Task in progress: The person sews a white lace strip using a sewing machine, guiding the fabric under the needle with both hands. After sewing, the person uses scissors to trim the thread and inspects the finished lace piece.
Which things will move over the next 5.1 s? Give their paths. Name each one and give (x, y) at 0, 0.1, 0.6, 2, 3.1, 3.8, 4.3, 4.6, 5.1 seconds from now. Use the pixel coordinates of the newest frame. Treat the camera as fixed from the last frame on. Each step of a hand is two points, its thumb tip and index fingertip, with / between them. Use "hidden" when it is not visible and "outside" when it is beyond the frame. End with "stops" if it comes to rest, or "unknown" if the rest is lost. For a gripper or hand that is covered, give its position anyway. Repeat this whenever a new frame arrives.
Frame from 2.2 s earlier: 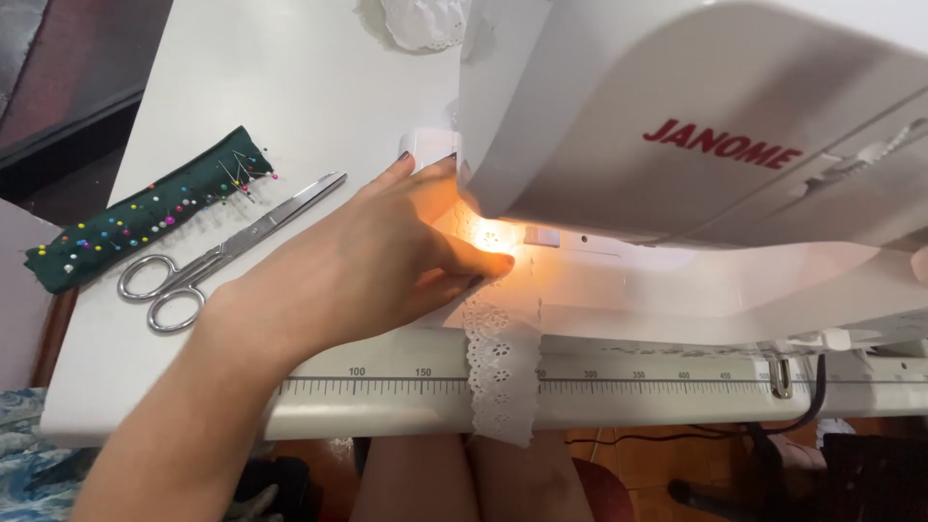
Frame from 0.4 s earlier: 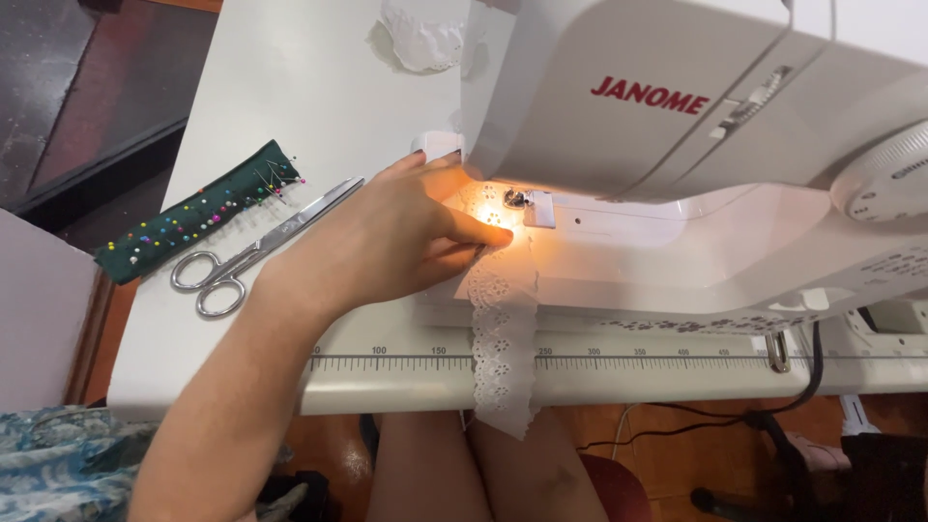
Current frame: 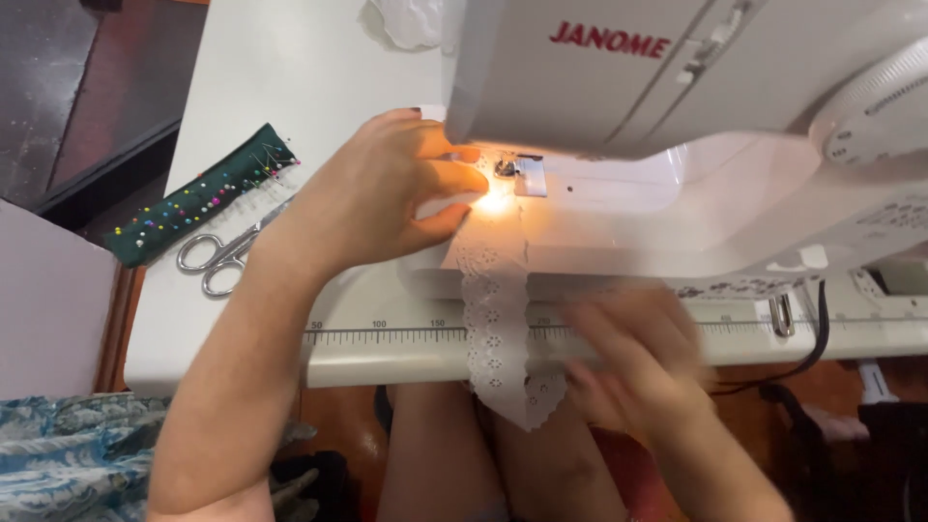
white lace strip: (494, 276) (495, 279) (486, 266) (478, 267) (482, 261) stops
left hand: (463, 208)/(461, 212) (465, 205)/(471, 207) (480, 193)/(410, 190) (472, 160)/(423, 188) (479, 201)/(436, 204) (479, 201)/(449, 197) (480, 195)/(437, 207) (481, 193)/(465, 184) (475, 181)/(464, 184)
right hand: (548, 325)/(544, 267) (528, 290)/(529, 238) (500, 260)/(510, 203) (492, 255)/(502, 195) (479, 273)/(502, 206) (477, 273)/(504, 236) (475, 285)/(505, 227) (478, 285)/(507, 225) (476, 282)/(499, 224)

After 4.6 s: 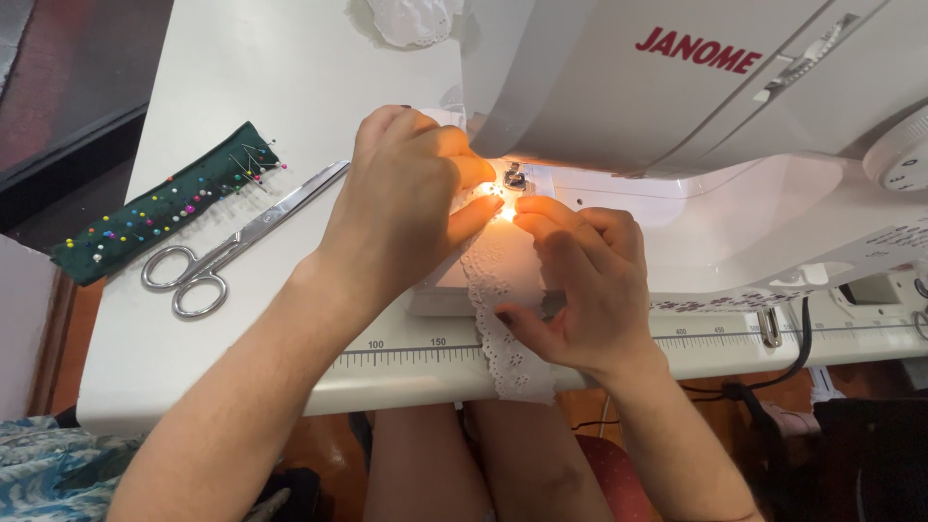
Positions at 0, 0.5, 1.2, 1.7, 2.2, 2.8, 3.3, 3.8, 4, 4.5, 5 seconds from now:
left hand: (492, 200)/(475, 191) (486, 188)/(474, 190) (487, 176)/(479, 188) (487, 190)/(466, 186) (490, 196)/(438, 202) (494, 201)/(447, 195) (506, 200)/(452, 204) (493, 178)/(455, 191) (489, 204)/(425, 210) (483, 180)/(423, 204) (487, 195)/(422, 208)
right hand: (497, 303)/(524, 237) (495, 300)/(516, 236) (498, 300)/(510, 229) (496, 296)/(514, 221) (493, 293)/(514, 216) (508, 275)/(518, 217) (507, 267)/(529, 210) (496, 282)/(517, 203) (498, 283)/(515, 200) (503, 279)/(514, 210) (497, 284)/(507, 212)

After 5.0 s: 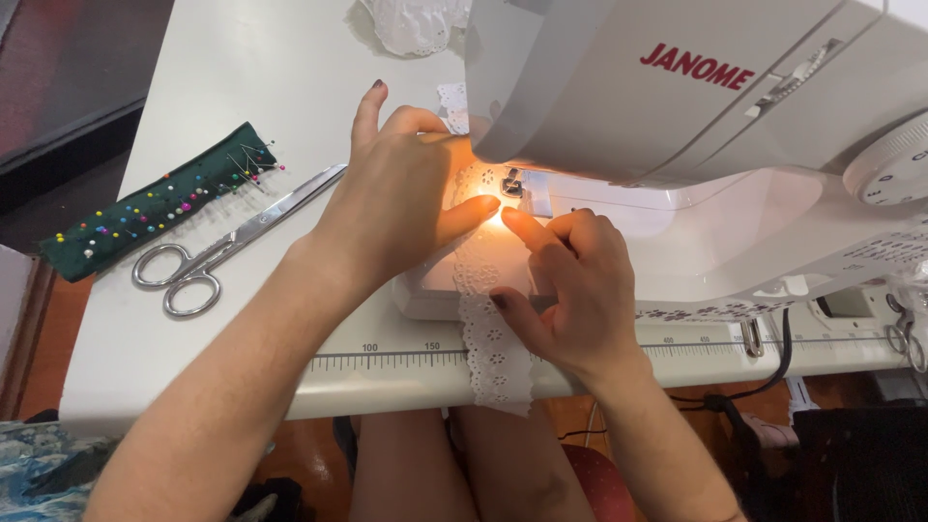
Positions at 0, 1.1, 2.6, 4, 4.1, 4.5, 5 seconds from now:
left hand: (486, 202)/(422, 212) (503, 216)/(486, 147) (494, 204)/(480, 181) (474, 183)/(441, 199) (457, 179)/(441, 199) (496, 205)/(442, 199) (500, 206)/(447, 201)

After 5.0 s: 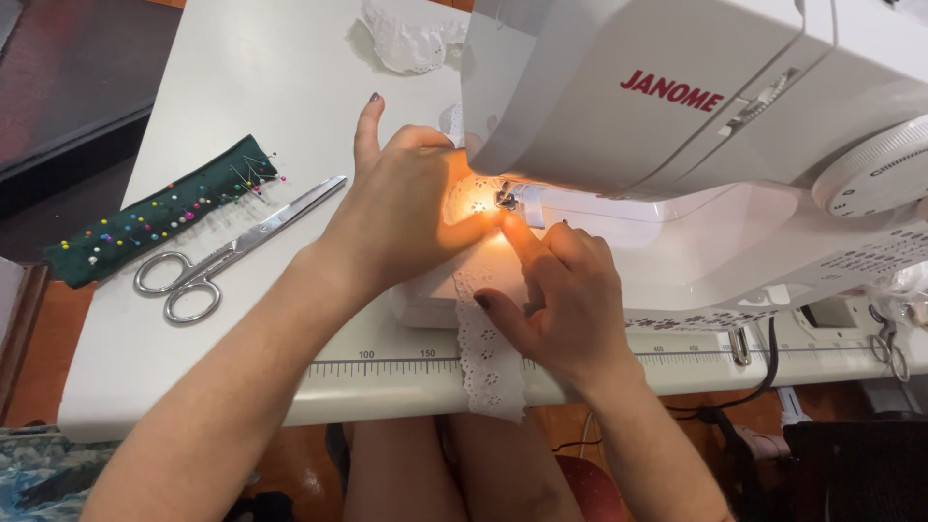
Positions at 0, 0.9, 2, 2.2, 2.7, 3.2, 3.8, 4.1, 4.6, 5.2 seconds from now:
left hand: (494, 216)/(443, 211) (489, 217)/(465, 182) (477, 185)/(447, 217) (498, 203)/(457, 208) (479, 193)/(441, 209) (480, 187)/(442, 212) (480, 189)/(438, 206) (494, 216)/(439, 206) (495, 219)/(457, 191) (494, 218)/(460, 204)

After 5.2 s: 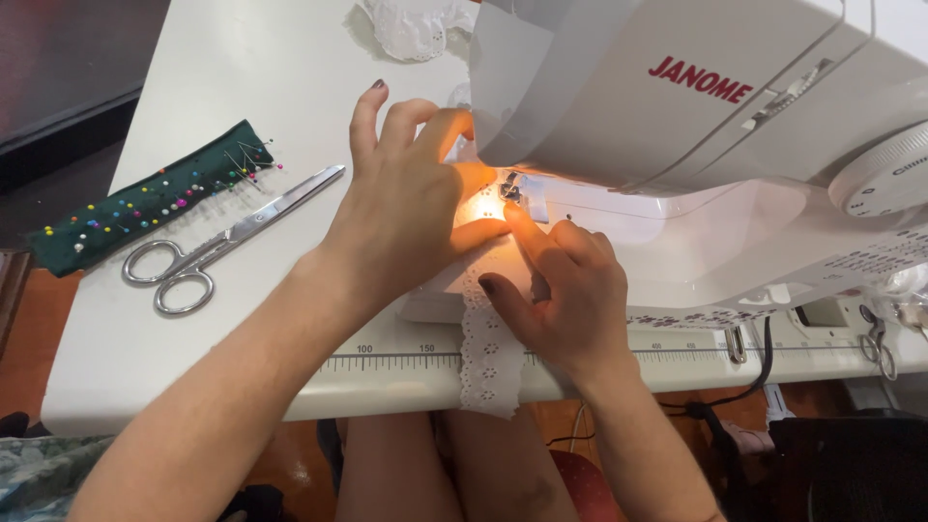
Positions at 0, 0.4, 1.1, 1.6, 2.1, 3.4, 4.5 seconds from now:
left hand: (499, 211)/(464, 196) (496, 193)/(470, 199) (498, 209)/(485, 184) (505, 203)/(454, 208) (505, 197)/(447, 211) (490, 197)/(455, 200) (465, 189)/(445, 215)

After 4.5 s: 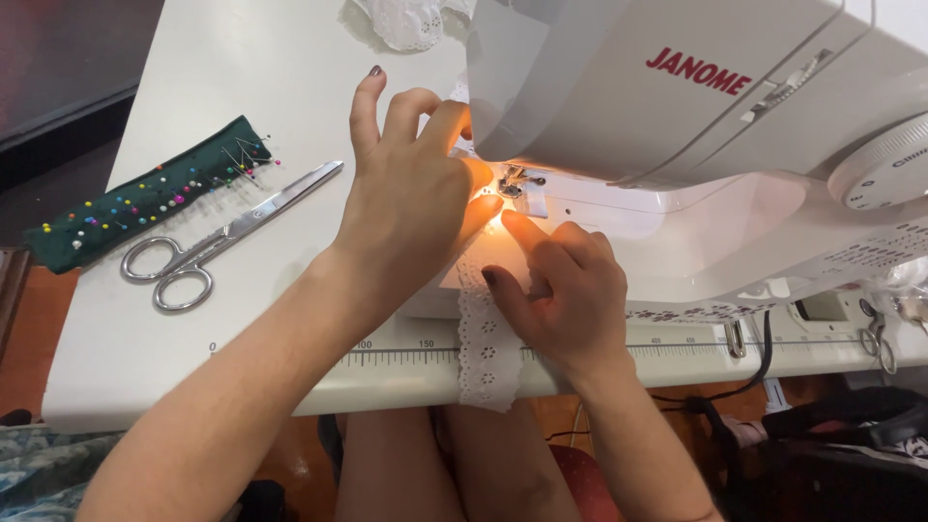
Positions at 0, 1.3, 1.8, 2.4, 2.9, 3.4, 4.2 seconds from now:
white lace strip: (478, 262) (473, 267) (477, 268) (478, 269) (480, 273) (476, 279) (476, 283)
left hand: (465, 186)/(444, 212) (425, 173)/(433, 205) (500, 190)/(446, 209) (474, 186)/(450, 210) (475, 184)/(448, 194) (485, 200)/(453, 192) (495, 184)/(449, 196)
right hand: (493, 268)/(509, 227) (495, 261)/(511, 217) (493, 264)/(512, 223) (493, 266)/(514, 221) (497, 266)/(516, 226) (496, 263)/(527, 243) (495, 253)/(516, 223)

